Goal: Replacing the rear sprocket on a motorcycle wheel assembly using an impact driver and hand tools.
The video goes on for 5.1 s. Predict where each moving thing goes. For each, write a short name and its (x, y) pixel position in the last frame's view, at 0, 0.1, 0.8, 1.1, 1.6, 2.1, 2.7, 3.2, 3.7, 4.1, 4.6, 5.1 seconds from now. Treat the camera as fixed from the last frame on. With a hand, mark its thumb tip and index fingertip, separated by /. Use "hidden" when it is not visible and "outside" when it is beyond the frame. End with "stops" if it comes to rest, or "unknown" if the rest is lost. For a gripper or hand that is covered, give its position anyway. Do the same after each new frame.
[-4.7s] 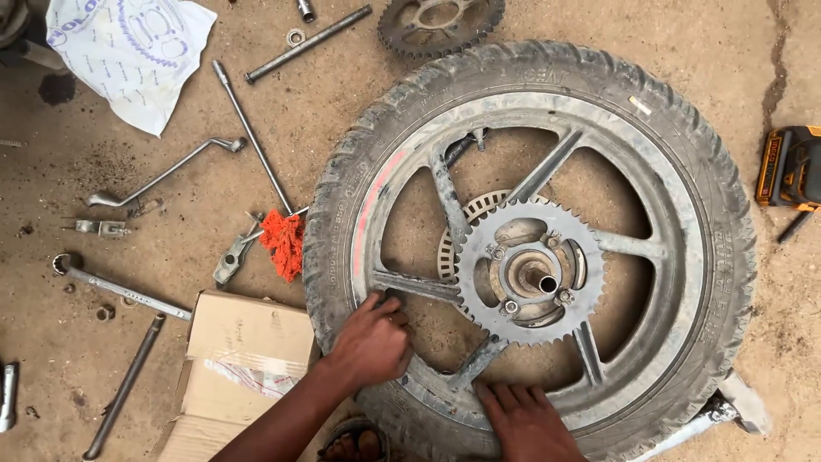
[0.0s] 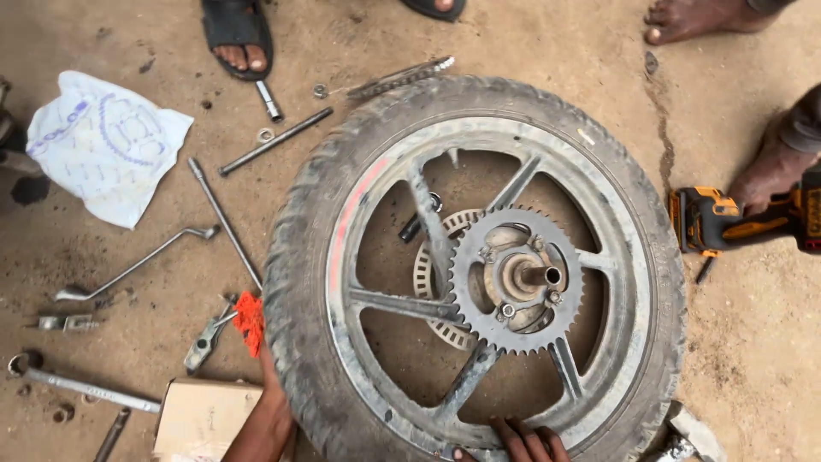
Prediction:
motorcycle wheel with sprocket: (481, 280) (483, 282) (513, 295) stops
left hand: (269, 327)/(303, 313) (270, 322)/(301, 308) (426, 433)/(448, 425) (476, 415)/(493, 383) (411, 332)/(411, 310) (406, 336)/(410, 313) (408, 337)/(411, 315) (405, 339)/(409, 316) (404, 339)/(409, 319) (403, 341)/(407, 319) (400, 345)/(403, 323) (396, 346)/(400, 324)
right hand: (469, 458)/(494, 423) (465, 453)/(494, 423) outside outside (524, 291)/(508, 272) (541, 291)/(519, 263) (550, 290)/(532, 281) (517, 293)/(522, 275) (515, 293)/(519, 270) (514, 296)/(522, 270) (503, 298)/(512, 265) (507, 289)/(504, 268)

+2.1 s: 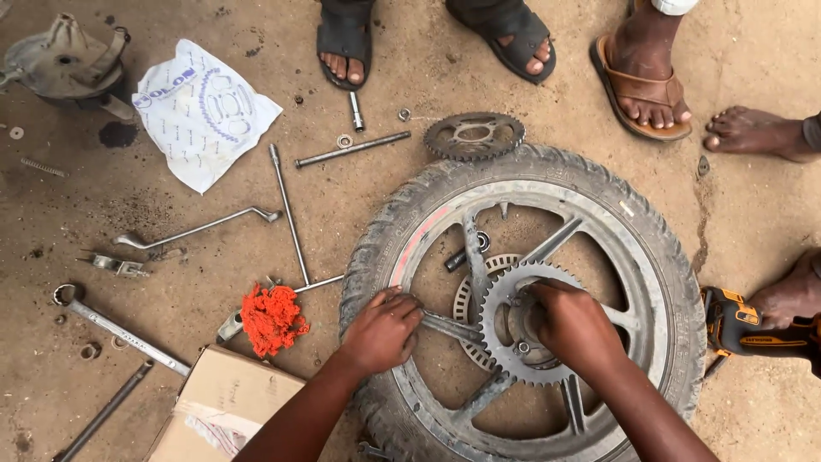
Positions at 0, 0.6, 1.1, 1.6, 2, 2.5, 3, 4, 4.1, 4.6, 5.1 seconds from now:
T-handle socket wrench: (291, 222) (291, 222) (291, 222) (291, 222) (291, 222) (291, 222) (291, 222) (291, 222) (291, 222) (261, 232) outside
orange rag: (272, 320) (272, 320) (272, 320) (272, 320) (272, 320) (272, 320) (272, 320) (272, 320) (272, 320) (238, 332) (195, 376)
left hand: (410, 334)/(417, 313) (412, 335)/(418, 315) (409, 337)/(415, 316) (408, 337)/(415, 319) (407, 339)/(412, 319) (403, 342)/(409, 322) (399, 342)/(405, 322) (392, 325)/(398, 308) (336, 297)/(339, 284) (297, 284)/(277, 284) outside
right hand: (547, 317)/(530, 288) (553, 318)/(536, 307) (526, 314)/(532, 300) (523, 315)/(529, 294) (521, 316)/(532, 295) (512, 316)/(524, 289) (517, 309)/(518, 290) (505, 324)/(514, 300) (503, 324)/(517, 302) (507, 302)/(522, 292) (500, 326)/(513, 296)

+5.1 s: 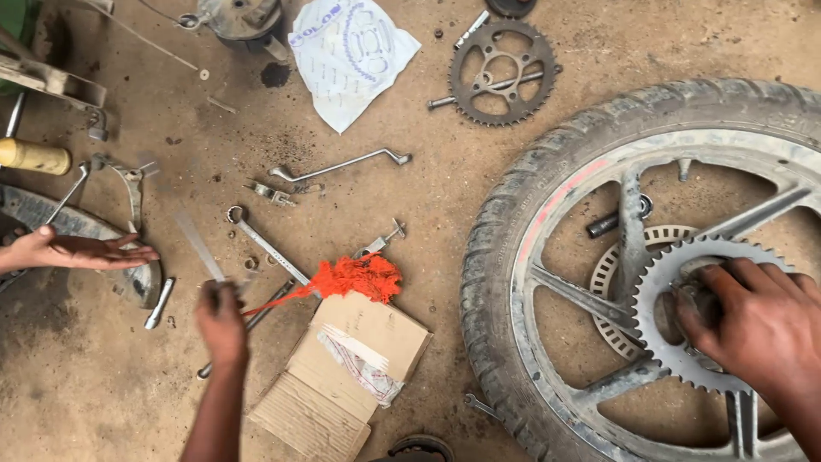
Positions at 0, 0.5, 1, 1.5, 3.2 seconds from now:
T-handle socket wrench: (199, 246) (81, 289) hidden hidden hidden
orange rag: (355, 278) (367, 276) (361, 258) (402, 269) (429, 295)
left hand: (231, 281)/(236, 284) (161, 295)/(125, 299) (406, 292)/(396, 254) (415, 267)/(415, 251) (498, 317)/(533, 273)
right hand: (685, 309)/(715, 277) (678, 302)/(706, 274) (682, 315)/(712, 275) (682, 291)/(712, 277) outside

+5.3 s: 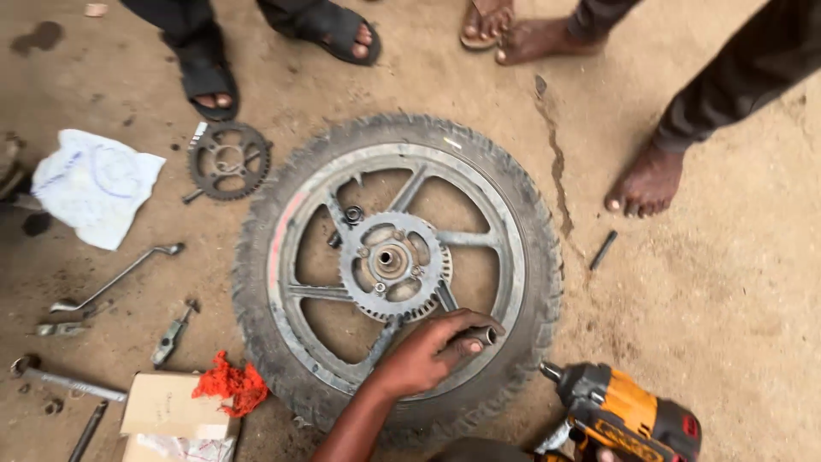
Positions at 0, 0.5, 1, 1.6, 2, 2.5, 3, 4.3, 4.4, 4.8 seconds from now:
orange and black impact driver: hidden (313, 363) (210, 279) (224, 274) (222, 275) (211, 265) (219, 265) (141, 233) (148, 252) (196, 297)
dark impact socket: (481, 336) (264, 337) (255, 256) (272, 253) (270, 258) (269, 256) (270, 262) (217, 227) (229, 241) (264, 289)
left hand: (487, 351)/(501, 325) (279, 365)/(303, 332) (262, 280)/(271, 243) (285, 266)/(293, 232) (284, 272)/(294, 233) (276, 267)/(281, 238) (279, 276)/(286, 239) (247, 248)/(250, 215) (251, 264)/(258, 234) (293, 310)/(302, 271)

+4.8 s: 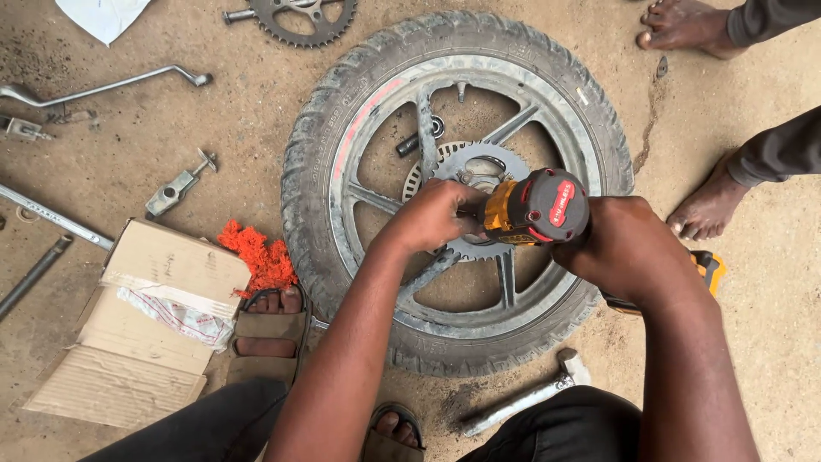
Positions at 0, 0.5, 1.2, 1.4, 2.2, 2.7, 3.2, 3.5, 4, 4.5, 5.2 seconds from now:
orange and black impact driver: (562, 218) (569, 248) (570, 212) (575, 218) (661, 218) (628, 211) (633, 209) (643, 215) (639, 215) (646, 209) (660, 199)
dark impact socket: (467, 210) (465, 224) (464, 226) (466, 224) (555, 183) (542, 190) (542, 194) (542, 194) (539, 199) (542, 205) (547, 194)
left hand: (480, 237)/(496, 203) (469, 242)/(487, 204) (464, 240)/(483, 209) (463, 236)/(485, 203) (553, 199)/(584, 166) (531, 200)/(561, 172) (537, 208)/(560, 171) (533, 211)/(557, 172) (537, 211)/(553, 179) (535, 217)/(554, 187) (552, 206)/(564, 182)
right hand: (558, 254)/(573, 237) (546, 271)/(549, 243) (564, 229)/(543, 208) (568, 236)/(549, 209) (650, 268)/(657, 243) (617, 251)/(638, 239) (636, 242)/(640, 228) (622, 235)/(639, 216) (628, 238)/(634, 207) (634, 215)/(631, 184) (659, 206)/(667, 186)

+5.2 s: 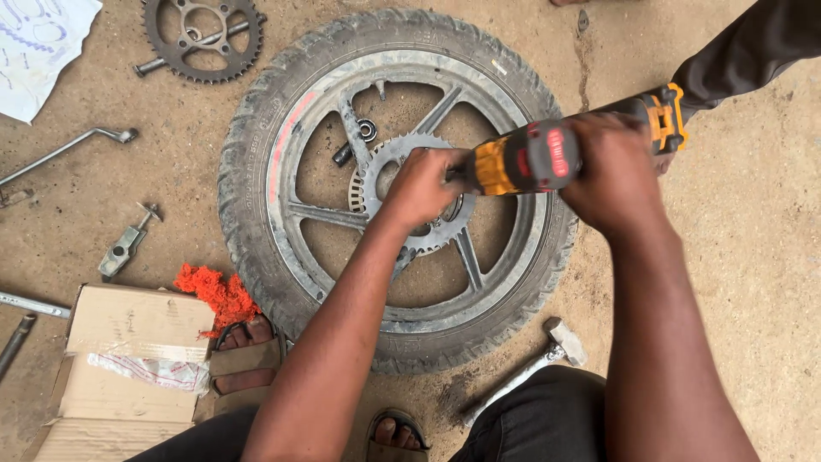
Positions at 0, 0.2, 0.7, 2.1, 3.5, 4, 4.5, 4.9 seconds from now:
orange and black impact driver: (558, 153) (577, 159) (528, 194) (539, 209) (546, 198) (538, 137) (491, 151) (491, 135)
dark impact socket: (454, 173) (467, 167) (446, 196) (444, 211) (449, 209) (423, 139) (409, 164) (407, 171)
left hand: (465, 183)/(472, 157) (490, 186)/(498, 153) (462, 230)/(466, 187) (447, 228)/(474, 202) (454, 225)/(475, 195) (442, 164)/(456, 139) (417, 177)/(425, 152) (417, 176)/(421, 155)
right hand: (555, 160)/(557, 139) (580, 184)/(590, 158) (530, 232)/(545, 204) (522, 235)/(508, 204) (534, 216)/(522, 188) (531, 185)/(543, 169) (493, 181)/(501, 165) (498, 157)/(489, 143)

